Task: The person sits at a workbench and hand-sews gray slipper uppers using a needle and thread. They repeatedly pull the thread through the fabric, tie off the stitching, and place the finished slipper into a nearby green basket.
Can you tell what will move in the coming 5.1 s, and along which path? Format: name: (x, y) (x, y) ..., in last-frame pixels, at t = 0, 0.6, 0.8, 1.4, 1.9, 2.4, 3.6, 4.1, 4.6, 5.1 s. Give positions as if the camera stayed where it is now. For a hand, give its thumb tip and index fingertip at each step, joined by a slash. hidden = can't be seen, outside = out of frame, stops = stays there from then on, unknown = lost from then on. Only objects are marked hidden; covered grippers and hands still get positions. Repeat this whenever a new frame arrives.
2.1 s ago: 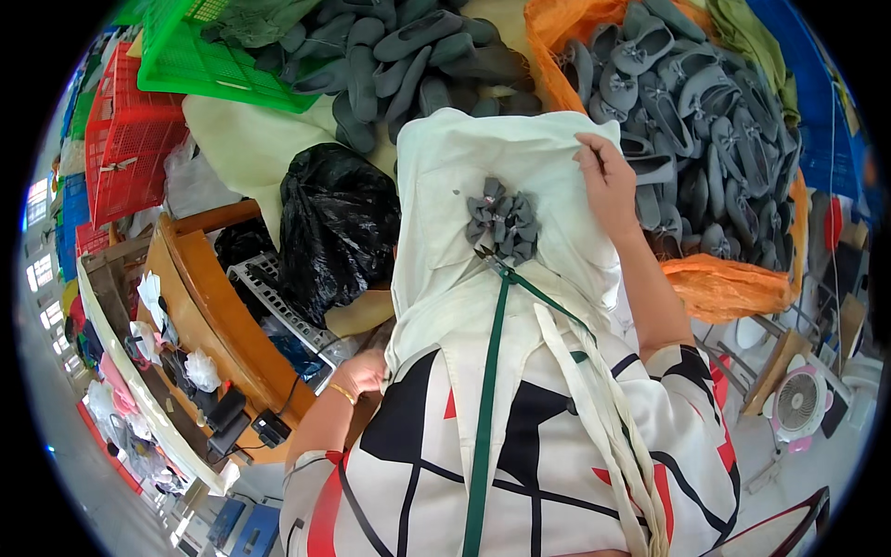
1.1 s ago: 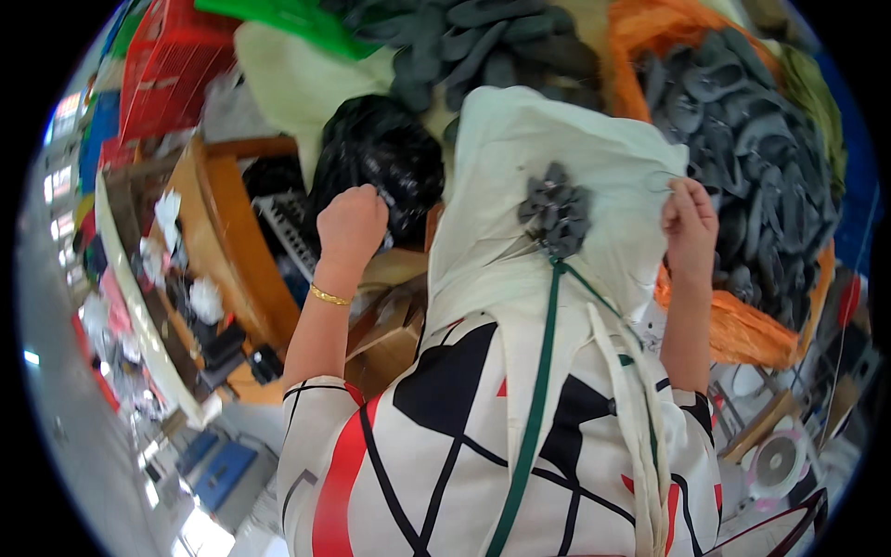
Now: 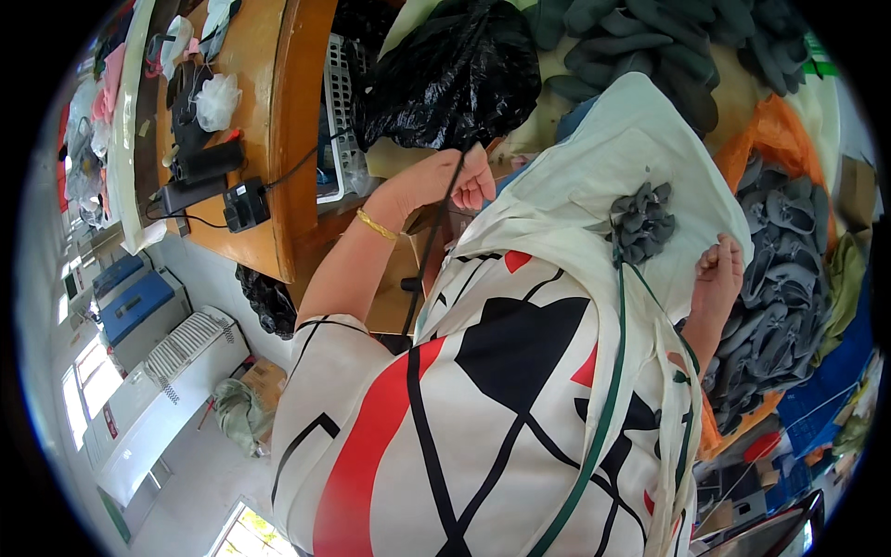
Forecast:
gray fabric bow: hidden hidden hidden (654, 198) (653, 208) (652, 214) (637, 253) (633, 256) (623, 268) (624, 275)
sewing needle with gray thread: (718, 241) (714, 228) (712, 223) (700, 230) (675, 215) (661, 215) (645, 247) (637, 246) (628, 257) (626, 264)
left hand: (484, 147)/(485, 199) (444, 134)/(431, 137) (578, 147)/(578, 140) (649, 184)/(651, 191) (655, 209)/(653, 212) (642, 217)/(648, 212) (622, 243)/(647, 238) (620, 243)/(642, 239) (607, 255)/(630, 253) (614, 265)/(631, 261)
right hand: (727, 242)/(721, 235) (714, 242)/(709, 236) (712, 232)/(711, 222) (688, 241)/(703, 228) (671, 219)/(663, 227) (665, 225)/(668, 222) (653, 270)/(649, 254) (647, 271)/(640, 255) (637, 268)/(632, 262) (635, 275)/(627, 269)

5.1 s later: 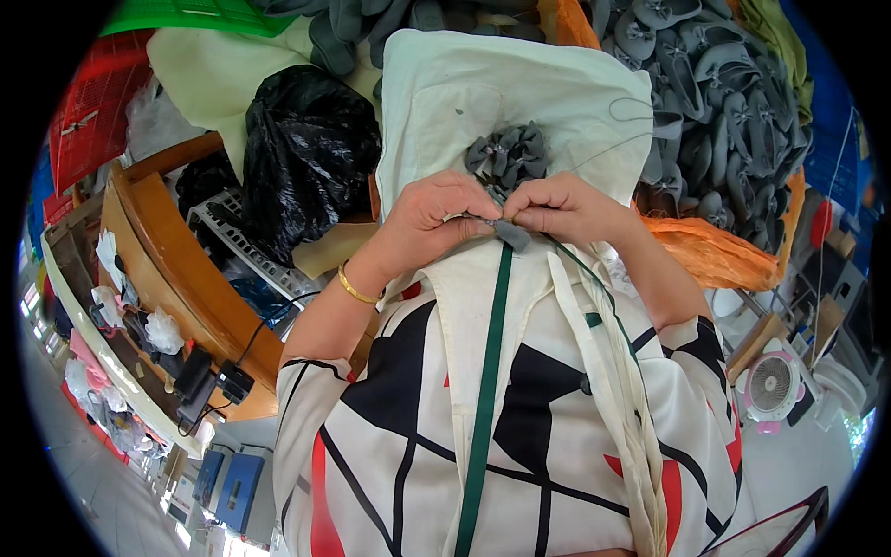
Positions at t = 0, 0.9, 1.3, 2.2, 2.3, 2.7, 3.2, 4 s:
gray fabric bow: (505, 231) (504, 222) (504, 230) (477, 172) (474, 160) (426, 130) (516, 150) (601, 109)
sewing needle with gray thread: (503, 217) (505, 211) (493, 204) (479, 191) (572, 173) (827, 229) (580, 136) (619, 112)
left hand: (486, 232)/(495, 217) (493, 231)/(496, 215) (494, 238)/(497, 223) (484, 181)/(486, 167) (474, 168)/(475, 153) (408, 141)/(406, 127) (527, 156)/(524, 154) (424, 69)/(419, 70)
right hand: (519, 220)/(508, 221) (513, 214)/(511, 215) (507, 225)/(492, 191) (495, 212)/(492, 208) (597, 145)/(589, 161) (828, 248)/(825, 253) (584, 162)/(587, 138) (613, 124)/(617, 110)

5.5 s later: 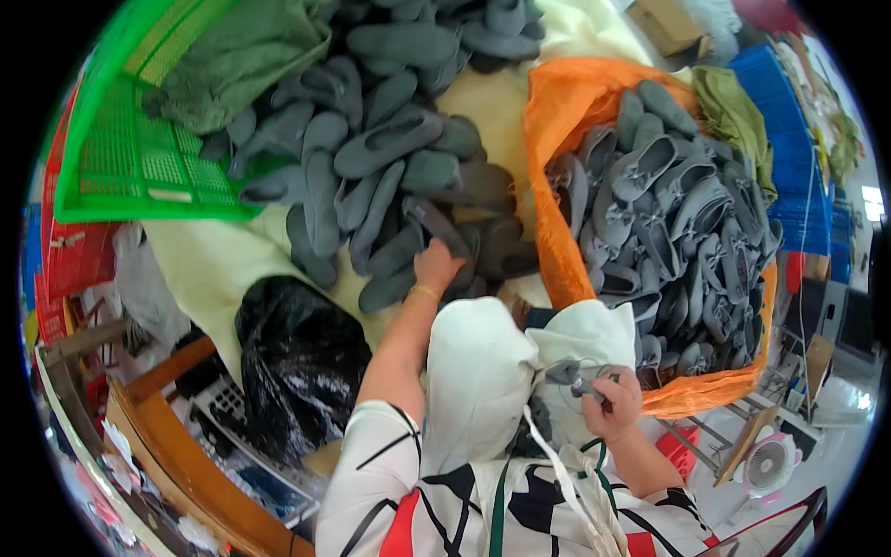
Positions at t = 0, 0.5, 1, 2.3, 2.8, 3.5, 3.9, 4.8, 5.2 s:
gray fabric bow: (576, 380) (569, 365) (565, 412) (465, 452) (461, 452) (463, 452) (462, 451) (461, 444) (465, 442)
gray slipper: (439, 231) (419, 217) (501, 527) (479, 495) (475, 497) (477, 493) (478, 495) (466, 500) (482, 509)
sewing needle with gray thread: (596, 380) (588, 371) hidden (490, 436) (485, 443) (485, 443) (485, 442) (486, 413) (637, 380)
left hand: (463, 261)/(443, 250) (442, 221)/(421, 230) (510, 439)/(525, 423) (464, 442)/(471, 431) (465, 443)/(468, 430) (473, 443)/(473, 435) (467, 443)/(473, 432) (492, 442)/(494, 426) (495, 446)/(492, 430)
right hand: (590, 391)/(596, 382) (583, 380)/(595, 373) (580, 425)/(580, 411) (502, 444)/(499, 433) (501, 451)/(496, 442) (498, 450)/(497, 442) (500, 450)/(496, 441) (484, 436)/(485, 430) (647, 382)/(640, 379)

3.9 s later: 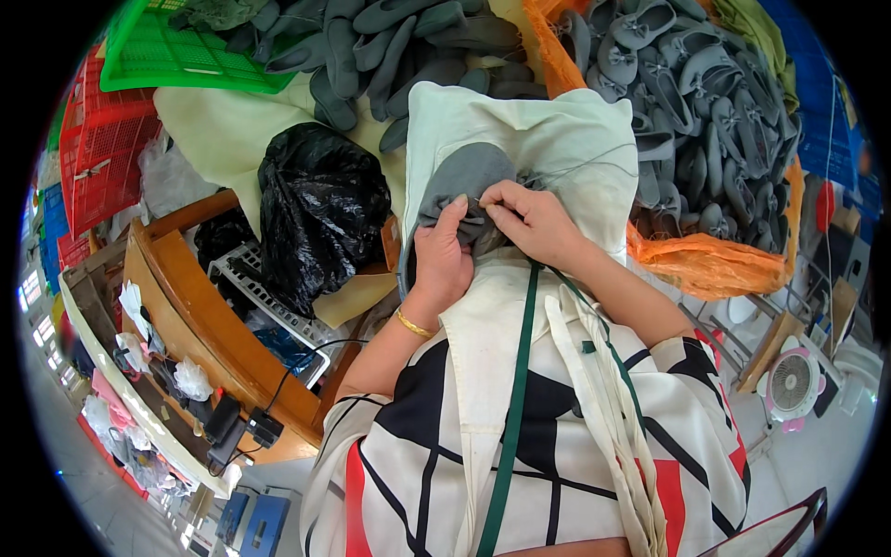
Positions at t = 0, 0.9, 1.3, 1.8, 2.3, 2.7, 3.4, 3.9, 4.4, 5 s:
gray fabric bow: (454, 214) (455, 212) (455, 198) (531, 208) (503, 206) (508, 206) (511, 210) (511, 211) (516, 211) (526, 218)
gray slipper: (451, 198) (440, 212) (449, 198) (518, 184) (521, 182) (517, 181) stops
sewing needle with gray thread: (477, 202) (474, 160) (627, 126) (812, 270) (583, 192) (556, 217) (524, 224) stops
left hand: (458, 201)/(466, 194) (487, 210)/(489, 194) (487, 200)/(485, 190) (524, 227)/(516, 205) (517, 228)/(505, 217) (511, 223)/(508, 218) (498, 217)/(508, 220) (499, 217)/(507, 219) (504, 216)/(508, 214) (520, 228)/(518, 225)
right hand: (494, 212)/(490, 204) (474, 188)/(475, 182) (638, 127)/(630, 127) (826, 273)/(820, 270) (588, 210)/(589, 195) (564, 225)/(570, 220) (540, 238)/(533, 229) (540, 236)/(531, 228) (539, 234)/(531, 227) (530, 233)/(530, 239)

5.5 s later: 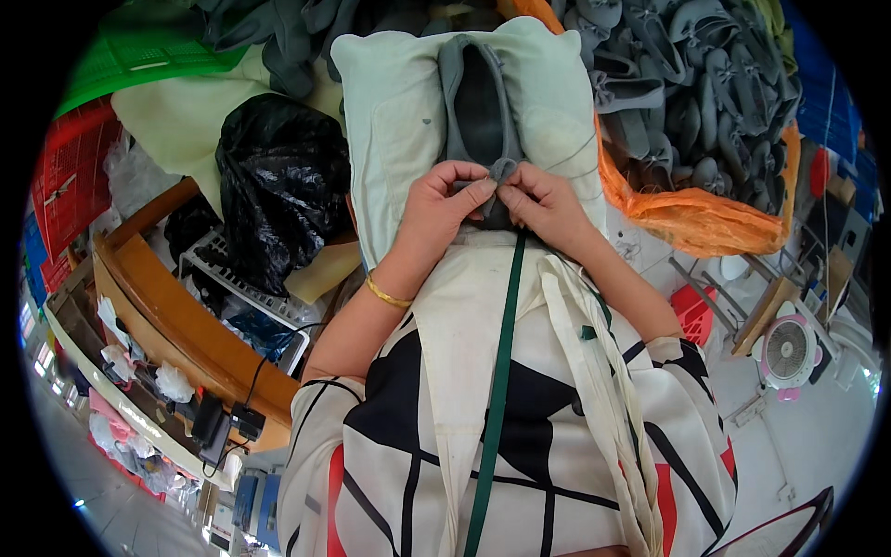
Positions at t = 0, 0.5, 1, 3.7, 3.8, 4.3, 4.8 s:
gray fabric bow: (498, 175) (497, 172) (506, 170) (493, 208) stops
sewing needle with gray thread: (498, 185) (498, 176) (509, 162) hidden (770, 121) (489, 193) (490, 195)
left hand: (488, 183)/(489, 175) (488, 182)/(488, 178) (501, 185)/(501, 185) (483, 217)/(484, 201) (481, 219)/(484, 202) (473, 228)/(484, 211) (479, 226)/(484, 211)
right hand: (500, 191)/(504, 197) (501, 185)/(503, 171) (511, 168)/(509, 152) unknown

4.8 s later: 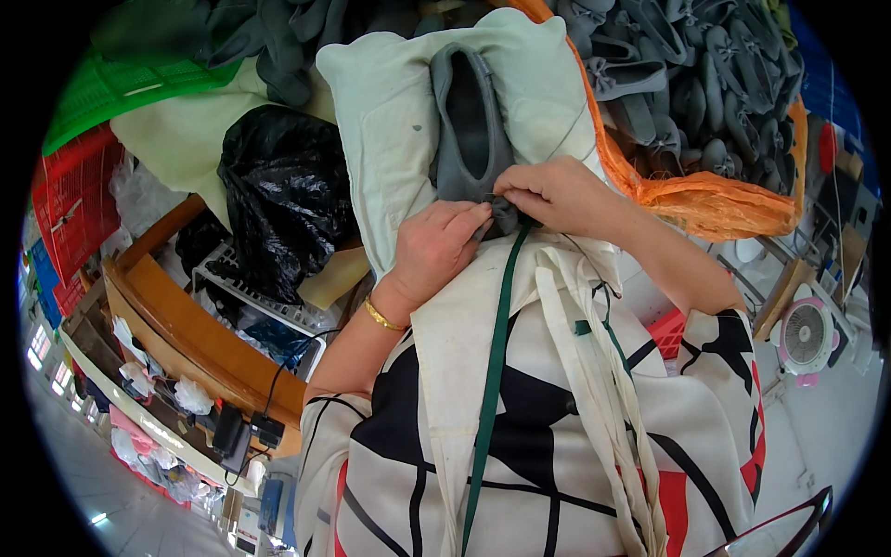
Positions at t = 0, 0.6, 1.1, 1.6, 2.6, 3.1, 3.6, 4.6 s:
gray fabric bow: (498, 212) (493, 215) (483, 216) (490, 209) (489, 205) (484, 202) (479, 205) (472, 207)
sewing needle with gray thread: (493, 194) (473, 188) (462, 182) (492, 135) (504, 141) (511, 144) (491, 203) (483, 197)
left hand: (484, 226)/(487, 211) (475, 229)/(488, 212) (465, 223)/(475, 205) (474, 217)/(483, 203) (480, 209)/(482, 196) (479, 211)/(476, 196) (475, 212)/(470, 202) (475, 216)/(467, 207)
right hand: (512, 196)/(506, 191) (485, 185)/(485, 171) (471, 189)/(474, 187) (495, 137)/(494, 140) unknown

